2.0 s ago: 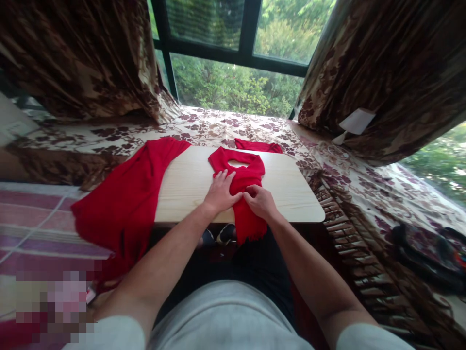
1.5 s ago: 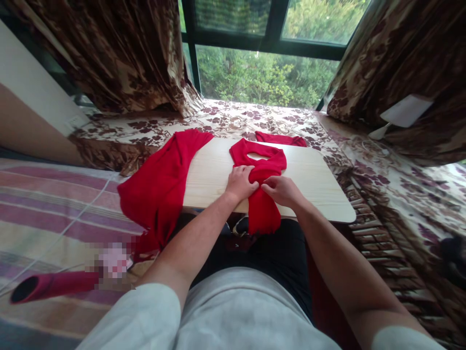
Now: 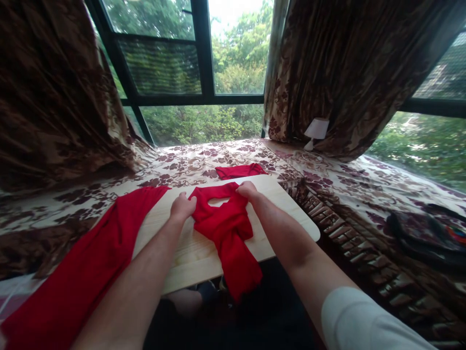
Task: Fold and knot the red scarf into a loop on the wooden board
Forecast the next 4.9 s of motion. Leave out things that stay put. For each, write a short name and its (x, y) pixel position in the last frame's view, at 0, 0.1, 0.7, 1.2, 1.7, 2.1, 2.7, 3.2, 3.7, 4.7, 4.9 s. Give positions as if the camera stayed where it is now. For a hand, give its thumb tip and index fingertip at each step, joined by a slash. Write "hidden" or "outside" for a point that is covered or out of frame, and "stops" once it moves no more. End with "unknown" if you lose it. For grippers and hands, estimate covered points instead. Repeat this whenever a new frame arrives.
left hand: (195, 197)/(187, 193) (199, 193)/(190, 195) (192, 189)/(191, 193) (191, 190)/(191, 192) (197, 193)/(187, 188) (226, 207)/(227, 192) (232, 222)/(236, 203) (228, 221)/(234, 212) (227, 219)/(233, 209) (199, 200)/(197, 191) (197, 200)/(193, 192)
right hand: (236, 193)/(237, 192) (234, 190)/(235, 189) (232, 178)/(233, 183) (233, 179)/(233, 182) (235, 186)/(234, 187) (234, 183)/(231, 183) (234, 182)/(232, 182) (236, 181)/(233, 181) (236, 180)/(234, 181) (235, 195)/(234, 188) (238, 195)/(233, 192)

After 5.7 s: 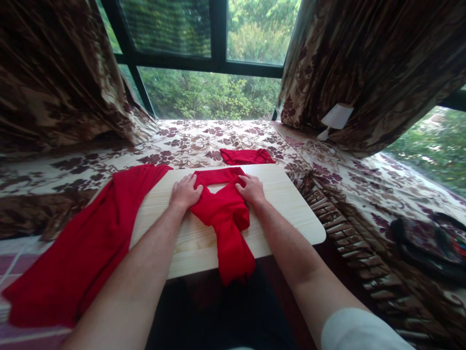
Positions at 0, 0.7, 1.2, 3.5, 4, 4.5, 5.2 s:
large loose red cloth: (92, 240) (92, 240) (92, 240) (106, 243) (108, 238) (109, 233) (96, 238)
right hand: (236, 184)/(238, 176) (236, 184)/(239, 176) (237, 184)/(238, 177) (236, 183)/(237, 176) (236, 184)/(237, 177) (236, 184)/(238, 176) (221, 199)/(218, 190)

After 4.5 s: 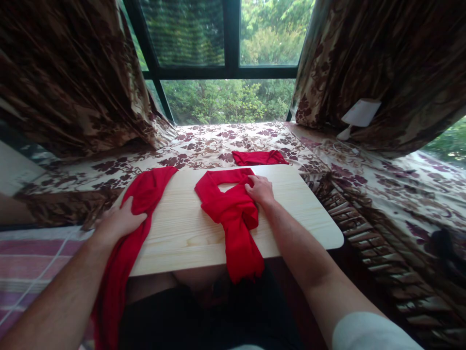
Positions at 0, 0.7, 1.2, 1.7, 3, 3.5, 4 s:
knotted red fringed scarf: (233, 209) (238, 212) (237, 210) (238, 208) (241, 209) stops
large loose red cloth: (133, 226) (124, 228) stops
left hand: (147, 210)/(132, 195) (234, 210)/(235, 197) (227, 203)/(229, 194) (228, 203)/(229, 193) (219, 187)/(219, 178) (223, 186)/(219, 175) (217, 183)/(217, 173)
right hand: (247, 184)/(248, 177) (231, 199)/(228, 189) (235, 197)/(233, 188) (252, 175)/(256, 174) (256, 170)/(257, 168) (242, 180)/(249, 170) (248, 174)/(249, 165)

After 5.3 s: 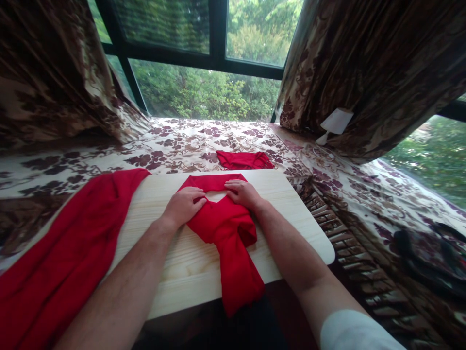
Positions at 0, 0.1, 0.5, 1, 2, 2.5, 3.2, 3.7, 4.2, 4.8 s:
left hand: (206, 199)/(208, 196) (206, 199)/(209, 196) (204, 199)/(207, 190) (203, 199)/(206, 189) (208, 222)/(206, 201) (215, 231)/(208, 208) (213, 230)/(207, 208) (217, 243)/(223, 220) (218, 243)/(222, 220) (214, 238)/(212, 211)
right hand: (227, 192)/(221, 186) (226, 194)/(221, 185) (224, 194)/(229, 177) (229, 191)/(236, 175) (236, 203)/(235, 187) (225, 222)/(226, 201) (230, 211)/(232, 201) (226, 229)/(222, 208) (225, 229)/(222, 209) (248, 214)/(245, 206)

